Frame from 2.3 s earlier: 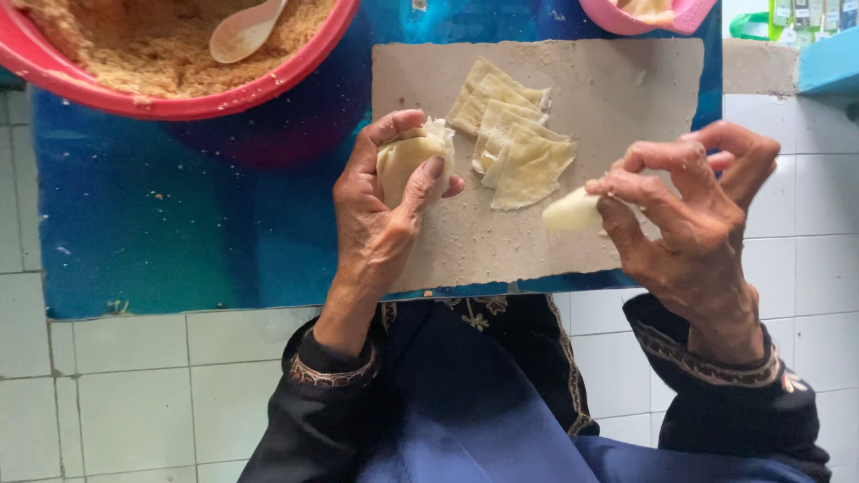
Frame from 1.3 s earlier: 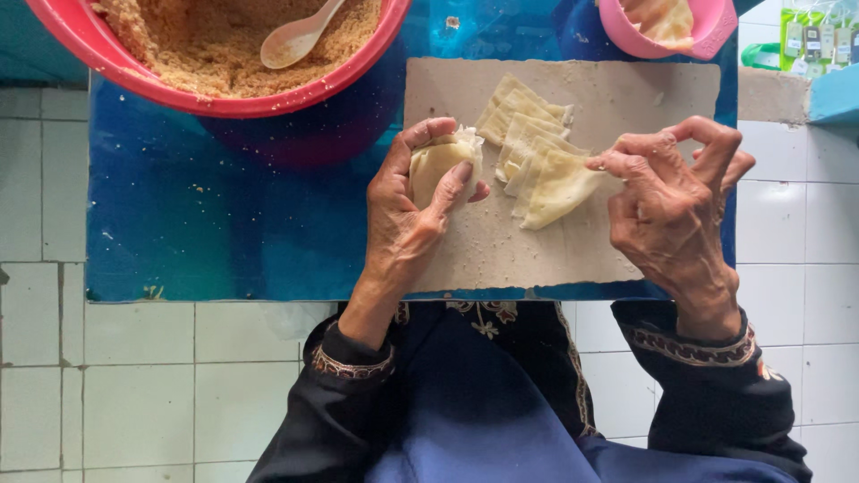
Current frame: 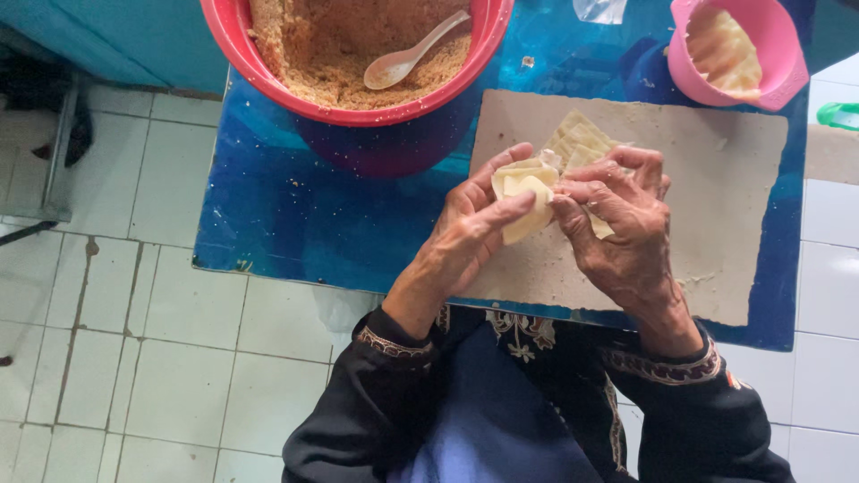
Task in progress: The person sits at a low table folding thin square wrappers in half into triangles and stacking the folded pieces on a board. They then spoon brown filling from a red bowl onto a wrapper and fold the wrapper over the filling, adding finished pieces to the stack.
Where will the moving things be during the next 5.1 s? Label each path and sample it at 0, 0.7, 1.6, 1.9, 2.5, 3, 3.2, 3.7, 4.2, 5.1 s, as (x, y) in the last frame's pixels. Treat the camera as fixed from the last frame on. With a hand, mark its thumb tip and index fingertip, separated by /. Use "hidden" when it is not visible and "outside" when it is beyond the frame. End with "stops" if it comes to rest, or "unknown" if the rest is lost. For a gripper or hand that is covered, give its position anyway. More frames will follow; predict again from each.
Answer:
stack of thin wrappers: (525, 199) (540, 218) (502, 210) (509, 208) (515, 212) (518, 212) (518, 212) (520, 211) (519, 209) (524, 191)
thin square wrapper: hidden (574, 187) (622, 212) (619, 224) (630, 232) (642, 229) (638, 216) (629, 194) (620, 228) hidden
left hand: (521, 187)/(533, 149) (547, 197)/(553, 183) (503, 183)/(519, 163) (504, 183)/(515, 153) (510, 185)/(522, 158) (520, 185)/(528, 155) (523, 186)/(530, 156) (524, 186)/(529, 156) (525, 187)/(529, 155) (444, 140)/(525, 131)
right hand: (550, 201)/(553, 191) (570, 219)/(570, 204) (657, 204)/(661, 205) (635, 241)/(628, 233) (637, 243)/(651, 232) (649, 248)/(647, 221) (658, 231)/(647, 203) (659, 190)/(660, 187) (625, 240)/(633, 226) (525, 240)/(523, 226)

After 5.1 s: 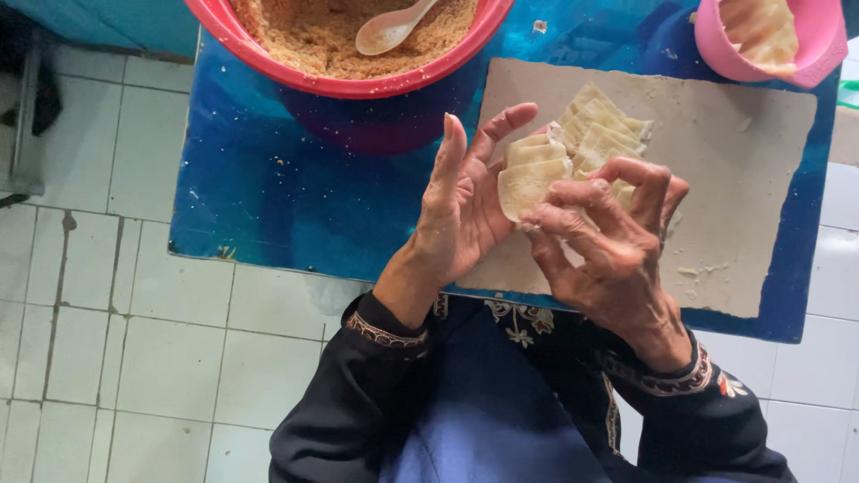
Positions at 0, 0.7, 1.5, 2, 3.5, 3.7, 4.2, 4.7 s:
stack of thin wrappers: (533, 174) (529, 184) (526, 187) (529, 189) (548, 189) (550, 188) (548, 183) (560, 243)
thin square wrapper: hidden (648, 224) (660, 233) (673, 236) stops
left hand: (447, 117)/(536, 107) (540, 182)/(544, 133) (534, 180)/(538, 136) (530, 172)/(541, 134) (533, 216)/(551, 123) (543, 220)/(555, 122) (551, 207)/(558, 131) (578, 262)/(576, 199)
right hand: (531, 228)/(531, 214) (688, 222)/(692, 204) (670, 227)/(695, 214) (638, 263)/(667, 253) (553, 236)/(560, 216) (567, 227)/(568, 214) (559, 230)/(577, 210) (599, 278)/(613, 244)

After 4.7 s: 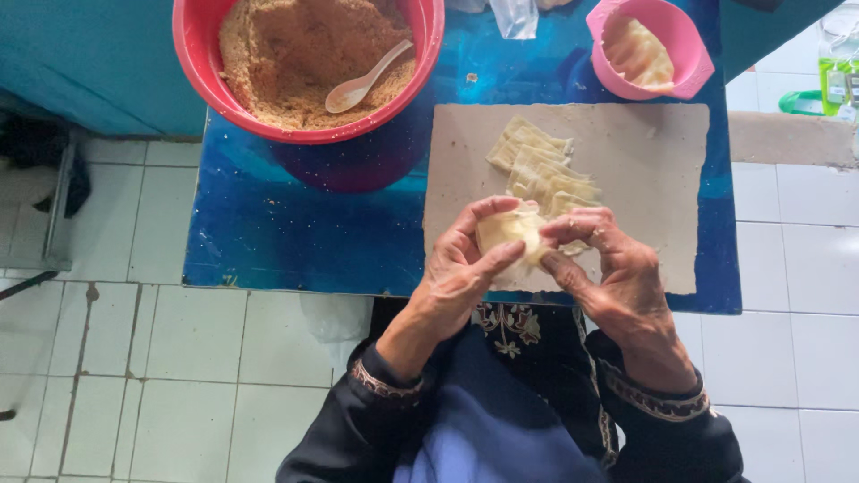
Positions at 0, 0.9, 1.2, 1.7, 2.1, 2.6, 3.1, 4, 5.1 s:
stack of thin wrappers: (507, 239) (491, 271) (482, 261) (515, 269) (516, 288) (499, 290) (525, 290) (536, 302) (514, 295)
thin square wrapper: (538, 241) (618, 255) (582, 240) (589, 235) (589, 235) (589, 235) hidden hidden hidden
thin square wrapper: hidden hidden hidden (533, 269) (585, 276) (593, 258) (597, 245) (597, 245) hidden
thin square wrapper: hidden hidden hidden hidden hidden hidden hidden (566, 292) (607, 262)
left hand: (522, 251)/(517, 202) (496, 290)/(479, 243) (487, 278)/(470, 232) (523, 286)/(511, 238) (521, 296)/(517, 251) (500, 294)/(495, 252) (488, 274)/(498, 236) (542, 303)/(547, 286) (506, 288)/(505, 252)
right hand: (542, 264)/(548, 233) (613, 272)/(617, 254) (592, 233)/(598, 227) (554, 290)/(568, 264) (587, 287)/(596, 272) (602, 247)/(611, 240) (583, 269)/(600, 248) (562, 321)/(577, 281) (621, 259)/(634, 259)

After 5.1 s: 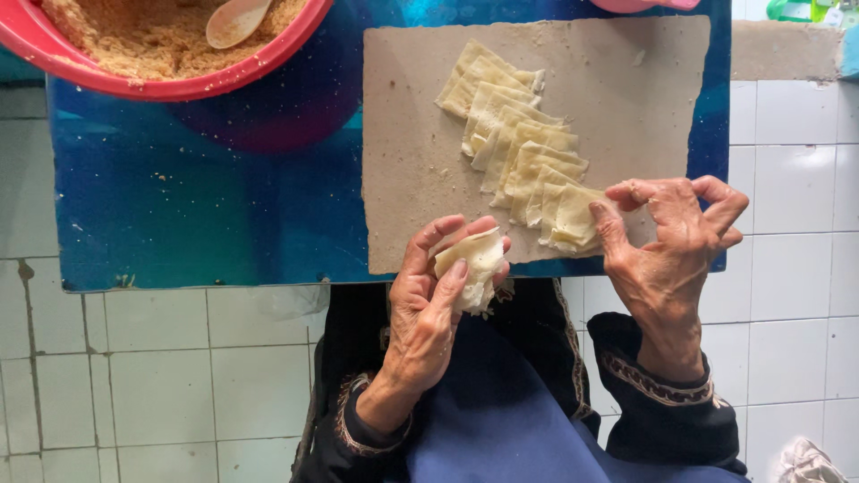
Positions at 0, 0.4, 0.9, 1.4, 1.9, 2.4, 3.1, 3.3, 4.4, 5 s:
stack of thin wrappers: (472, 267) (485, 266) (503, 271) (464, 270) (273, 163) (265, 157) stops
left hand: (463, 262)/(460, 218) (475, 278)/(459, 206) (457, 280)/(479, 205) (452, 259)/(431, 196) (261, 165)/(230, 99) (426, 166)/(395, 96) (541, 194)/(525, 78) stops
right hand: (593, 213)/(608, 213) (567, 232)/(576, 222) (518, 305)/(521, 277) (514, 287)/(524, 239) (617, 195)/(623, 179) (611, 25)/(617, 14) (599, 43)/outside (623, 27)/outside (602, 54)/outside (600, 52)/outside

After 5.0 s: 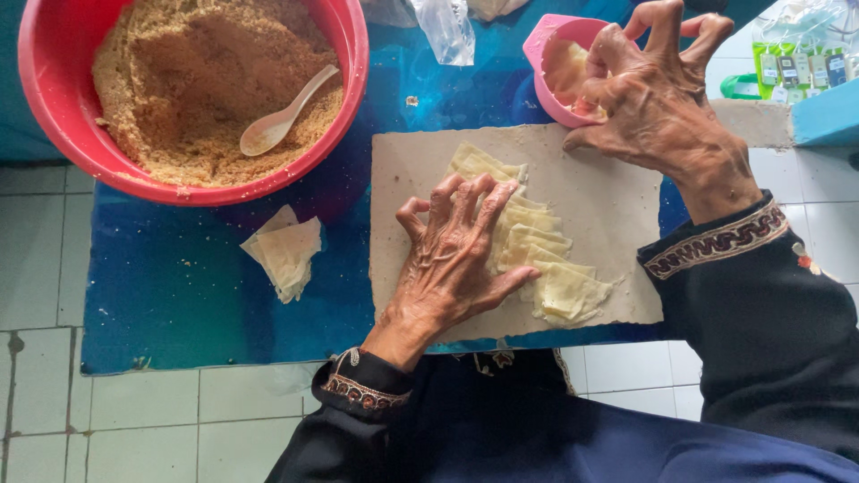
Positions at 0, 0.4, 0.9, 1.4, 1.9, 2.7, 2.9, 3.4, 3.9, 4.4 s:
left hand: (532, 281)/(512, 181) (532, 281)/(511, 180) (536, 285)/(510, 180) (549, 314)/(517, 176) (545, 312)/(507, 168) (538, 287)/(478, 163) (499, 257)/(480, 191) (496, 255)/(475, 215) stops
right hand: (578, 152)/(600, 111) (595, 146)/(619, 99) (577, 184)/(606, 136) (562, 287)/(561, 277) (525, 252)/(552, 212) (479, 203)/(515, 160) (482, 201)/(516, 162) (465, 166)/(493, 137) (472, 178)/(472, 166) (471, 130)/(475, 119)

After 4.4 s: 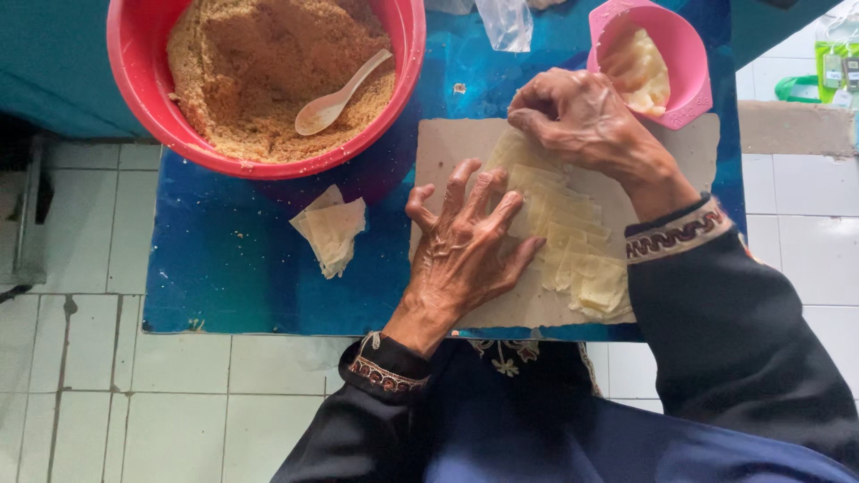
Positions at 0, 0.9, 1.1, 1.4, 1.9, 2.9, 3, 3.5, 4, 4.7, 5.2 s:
left hand: (536, 245)/(517, 201) (532, 243)/(521, 200) (532, 245)/(518, 212) (533, 244)/(518, 216) (535, 245)/(517, 214) (535, 243)/(519, 208) (535, 243)/(519, 208) (545, 250)/(516, 205) (556, 279)/(514, 201) stops
right hand: (517, 120)/(521, 109) (575, 210)/(516, 180) (562, 198)/(518, 169) (589, 150)/(566, 125) (666, 119)/(658, 112) (663, 128)/(693, 92) (671, 123)/(700, 94) (620, 206)/(642, 173) (562, 233)/(580, 187) (506, 146)/(538, 103) (587, 260)/(587, 247)

